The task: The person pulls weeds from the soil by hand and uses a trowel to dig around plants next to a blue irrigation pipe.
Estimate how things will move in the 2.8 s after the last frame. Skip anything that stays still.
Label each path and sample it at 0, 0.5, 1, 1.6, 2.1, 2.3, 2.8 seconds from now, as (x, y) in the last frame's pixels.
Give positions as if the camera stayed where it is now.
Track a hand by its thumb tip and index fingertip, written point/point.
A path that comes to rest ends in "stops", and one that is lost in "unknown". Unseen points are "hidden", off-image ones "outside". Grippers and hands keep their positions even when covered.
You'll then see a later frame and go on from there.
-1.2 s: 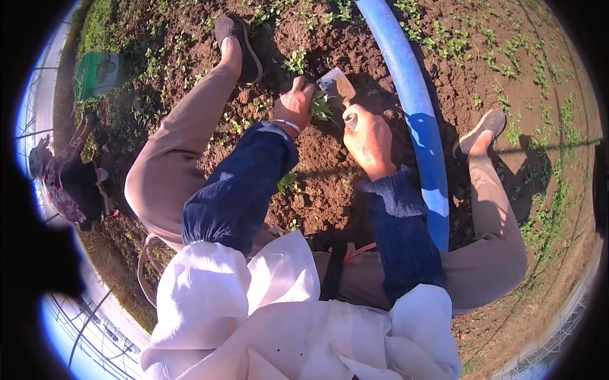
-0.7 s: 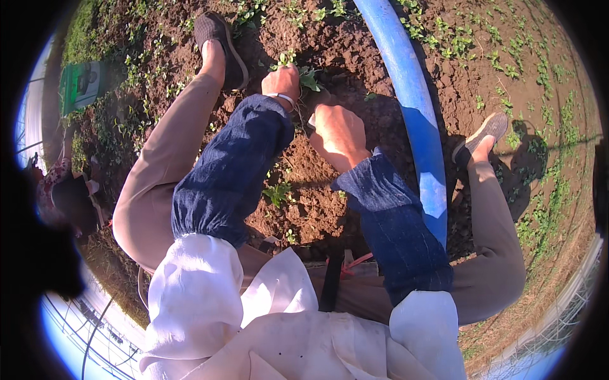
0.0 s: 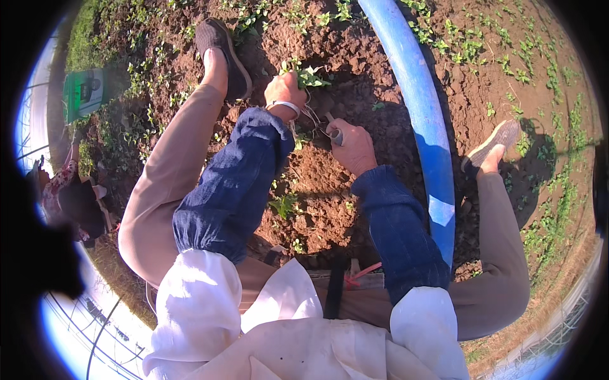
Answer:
small metal hand trowel: (329, 118) (340, 133) (341, 133) (340, 132) (342, 141) stops
bunch of green weeds with roots: (306, 84) (287, 73) (308, 68) (313, 78) (333, 93) (340, 94) (301, 97)
left hand: (298, 88)/(295, 82) (311, 65)/(307, 59) (293, 61)/(290, 59) (302, 75)/(295, 69) (320, 82)/(328, 74) (326, 84)/(329, 74) (293, 100)/(291, 85)
right hand: (334, 138)/(330, 129) (354, 155)/(353, 146) (348, 165)/(344, 152) (345, 167)/(343, 153) (344, 176)/(342, 161) (346, 174)/(343, 160) (348, 168)/(347, 157)

